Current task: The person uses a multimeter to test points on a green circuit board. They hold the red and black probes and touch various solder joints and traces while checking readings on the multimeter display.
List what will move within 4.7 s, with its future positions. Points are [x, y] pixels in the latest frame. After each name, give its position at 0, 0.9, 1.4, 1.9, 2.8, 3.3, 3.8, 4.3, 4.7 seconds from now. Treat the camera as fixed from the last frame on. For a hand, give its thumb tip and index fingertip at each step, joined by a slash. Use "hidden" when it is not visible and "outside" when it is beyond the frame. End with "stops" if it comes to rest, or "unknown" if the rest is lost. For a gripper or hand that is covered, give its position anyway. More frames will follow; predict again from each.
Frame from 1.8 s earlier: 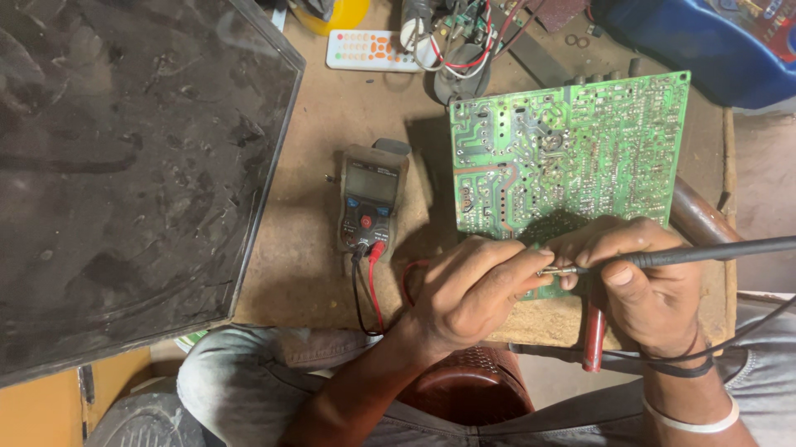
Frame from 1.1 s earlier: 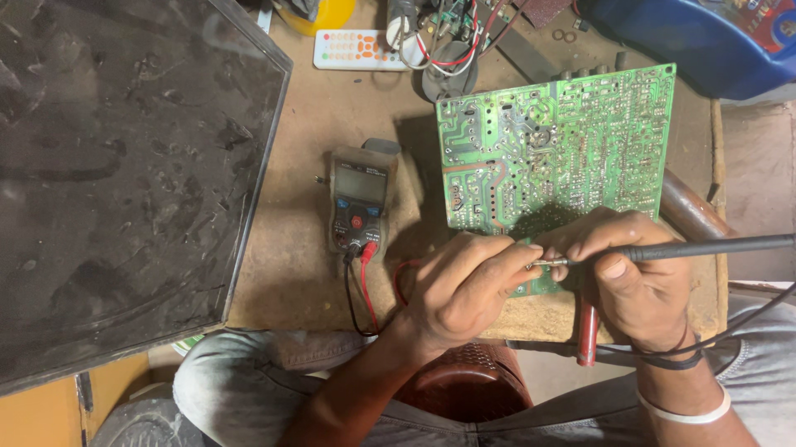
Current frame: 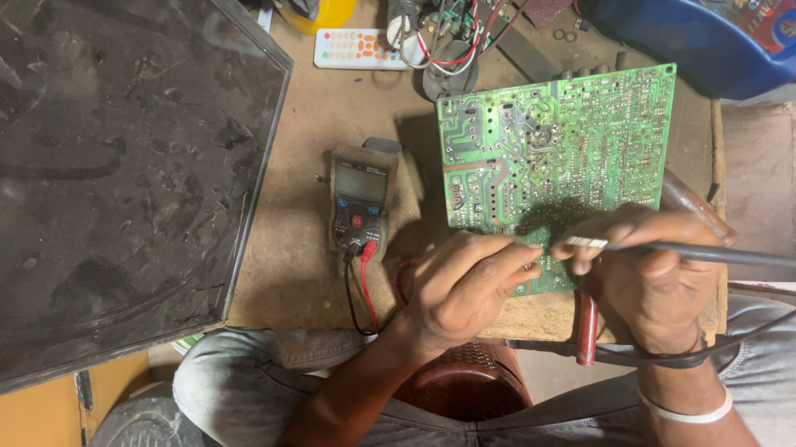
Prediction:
black multimeter probe: [690, 252] [625, 271] [622, 277] [611, 279] [604, 286] [608, 286] [606, 286] [608, 279] [610, 285]
red multimeter probe: hidden [503, 274] [495, 270] [492, 274] stops
left hand: [537, 267]/[529, 244] [525, 261]/[531, 247] [525, 259]/[529, 248] [531, 257]/[525, 242] [525, 254]/[522, 242] [527, 258]/[525, 246] [529, 261]/[521, 250] [525, 257]/[532, 240] [533, 258]/[530, 241]
right hand: [656, 269]/[608, 247] [556, 263]/[588, 246] [553, 261]/[592, 248] [547, 254]/[575, 244] [535, 262]/[576, 255] [540, 266]/[573, 258] [540, 270]/[573, 262] [541, 259]/[578, 246] [550, 252]/[578, 247]

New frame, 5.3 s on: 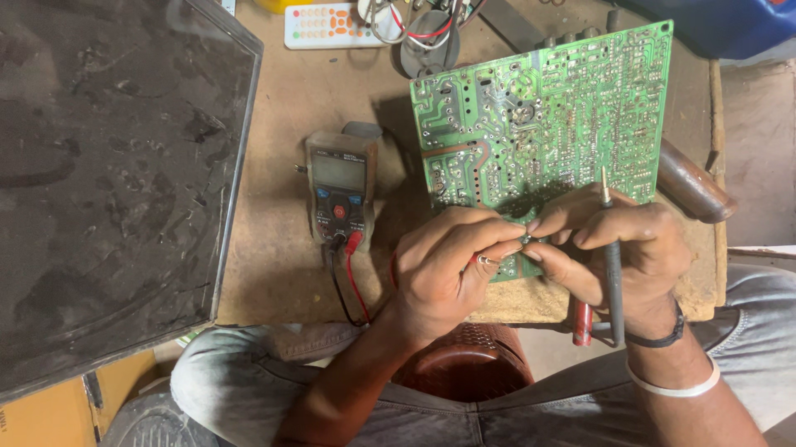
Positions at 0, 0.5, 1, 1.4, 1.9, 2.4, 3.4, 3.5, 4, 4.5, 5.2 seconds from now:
left hand: [517, 236]/[511, 221] [519, 239]/[510, 226] [514, 235]/[509, 223] [517, 236]/[510, 221] [517, 235]/[519, 209] [502, 227]/[523, 207] [520, 235]/[520, 207] [506, 229]/[521, 211] [511, 235]/[522, 219] [510, 233]/[520, 221] [510, 229]/[514, 211]
right hand: [535, 246]/[594, 230] [529, 259]/[586, 234] [534, 251]/[588, 234] [534, 252]/[586, 233] [532, 244]/[585, 227] [536, 236]/[581, 222] [539, 229]/[574, 221] [537, 226]/[577, 220] [531, 239]/[579, 228] [547, 236]/[579, 225] [534, 242]/[585, 233]

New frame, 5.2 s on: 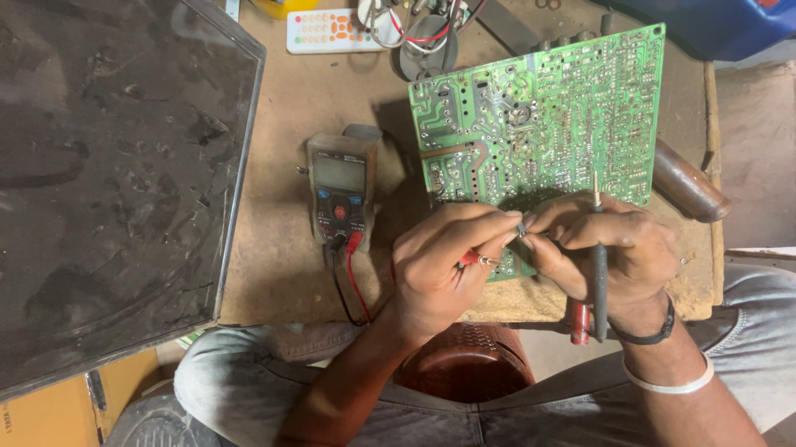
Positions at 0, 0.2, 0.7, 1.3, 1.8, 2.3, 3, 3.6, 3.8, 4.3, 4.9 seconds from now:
black multimeter probe: [599, 261] [604, 257] [600, 261] [592, 245] [570, 229] [566, 246] [569, 247] [570, 244] [571, 244] [572, 243] [547, 239]
red multimeter probe: [469, 257] [467, 259] [467, 256] [457, 226] [450, 201] hidden hidden hidden hidden hidden hidden
small black electronic component: [521, 230] [525, 223] [523, 222] [518, 193] [503, 186] [494, 203] [501, 207] [498, 208] [497, 206] [498, 203] [488, 199]
left hand: [505, 226]/[508, 208] [501, 255]/[491, 230] [499, 245]/[499, 212] [476, 217]/[476, 194] [465, 202]/[454, 174] [453, 204]/[463, 179] [495, 225]/[492, 191] [480, 208]/[495, 184] [481, 208]/[491, 183] [474, 205]/[489, 183] [477, 200]/[473, 186]
right hand: [529, 240]/[579, 229] [534, 233]/[583, 229] [532, 237]/[574, 226] [525, 208]/[575, 205] [506, 195]/[545, 188] [494, 214]/[536, 202] [497, 219]/[541, 203] [501, 212]/[542, 203] [501, 211]/[541, 202] [502, 211]/[543, 201] [489, 203]/[518, 199]

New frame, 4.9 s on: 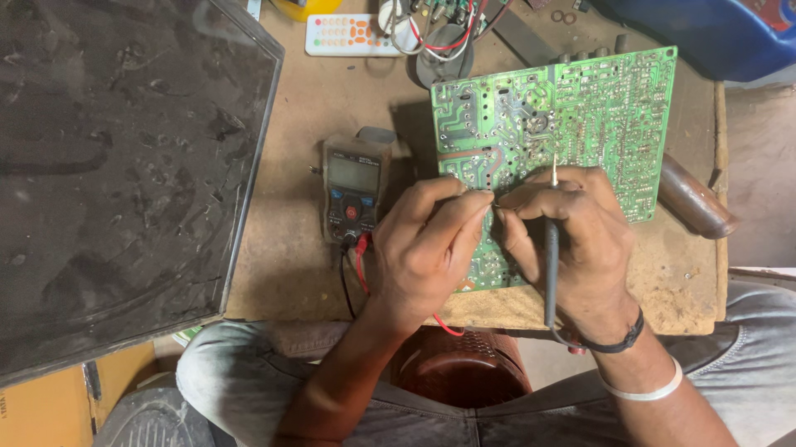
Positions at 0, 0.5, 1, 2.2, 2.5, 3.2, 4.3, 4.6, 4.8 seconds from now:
black multimeter probe: [551, 246] [548, 243] [556, 237] [592, 237] [591, 234] [596, 235] [591, 252] [590, 254] [598, 243]
small black electronic component: [495, 205] [493, 205] [510, 198] [533, 188] [534, 189] hidden [513, 224] [512, 226] [518, 210]
left hand: [484, 205]/[482, 192] [480, 208]/[481, 189] [488, 223]/[502, 194] [488, 214]/[496, 185] [491, 214]/[495, 187] [493, 214]/[497, 187] [504, 228]/[497, 216] [505, 231]/[497, 219] [502, 230]/[499, 213]
right hand: [496, 209]/[525, 206] [496, 209]/[521, 202] [507, 199]/[535, 193] [535, 192]/[563, 186] [534, 199]/[566, 193] [534, 199]/[565, 195] [523, 232]/[557, 219] [519, 229]/[553, 219] [533, 213]/[567, 205]

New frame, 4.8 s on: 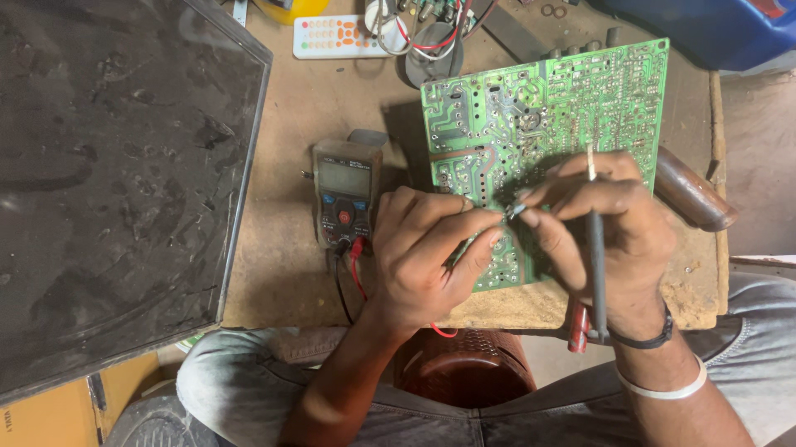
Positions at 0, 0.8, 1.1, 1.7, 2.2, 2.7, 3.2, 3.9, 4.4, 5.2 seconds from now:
black multimeter probe: [596, 243] [574, 229] [571, 230] [563, 233] [566, 231] [566, 231] [557, 243] [566, 264] [594, 245] [567, 231]
small black electronic component: [514, 211] [518, 183] hidden hidden hidden [515, 193] [497, 207] [499, 221] [516, 197] hidden
left hand: [497, 231]/[493, 214] [492, 226]/[487, 212] [489, 224]/[486, 213] [492, 223]/[488, 211] [491, 224]/[485, 210] [489, 222]/[487, 207] [486, 218]/[484, 203] [498, 228]/[488, 218] [502, 235]/[488, 213] [489, 223]/[478, 211]
right hand: [528, 214]/[563, 205] [525, 179]/[554, 186] [527, 180]/[552, 190] [520, 188]/[543, 193] [514, 194]/[538, 191] [504, 196]/[538, 189] [502, 203]/[527, 202] [502, 227]/[538, 232] [542, 211]/[572, 202] [531, 180]/[547, 193]

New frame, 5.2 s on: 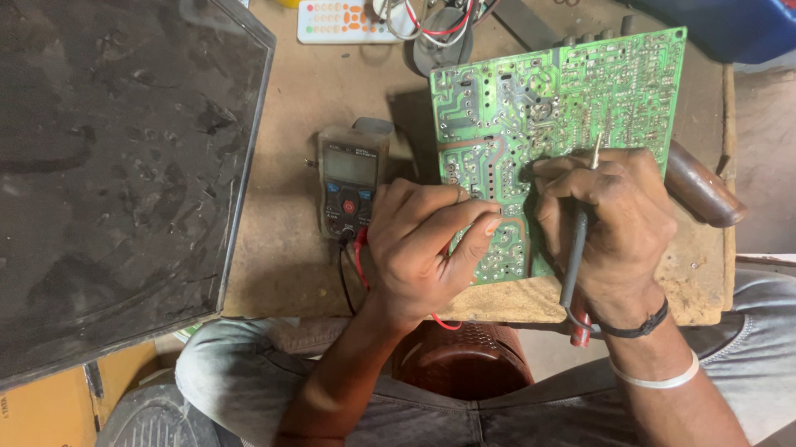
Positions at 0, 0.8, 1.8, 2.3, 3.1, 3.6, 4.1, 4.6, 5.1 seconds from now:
black multimeter probe: [581, 227] [574, 232] [646, 245] [585, 272] [608, 262] [602, 253] [599, 254] [604, 257] [580, 235]
red multimeter probe: hidden hidden [433, 257] [534, 251] [441, 247] [448, 250] [448, 251] [448, 251] [442, 239]
left hand: [501, 217]/[491, 204] [505, 220]/[492, 209] [432, 210]/[449, 160] [499, 223]/[487, 189] [487, 231]/[476, 193] [491, 225]/[483, 195] [492, 222]/[482, 198] [489, 218]/[482, 196] [479, 213]/[467, 186]
right hand: [545, 174]/[562, 188] [535, 178]/[546, 188] [595, 204]/[624, 191] [505, 258]/[543, 238] [574, 202]/[583, 194] [561, 196]/[564, 196] [557, 199]/[564, 197] [563, 199]/[572, 189] [538, 199]/[572, 193]

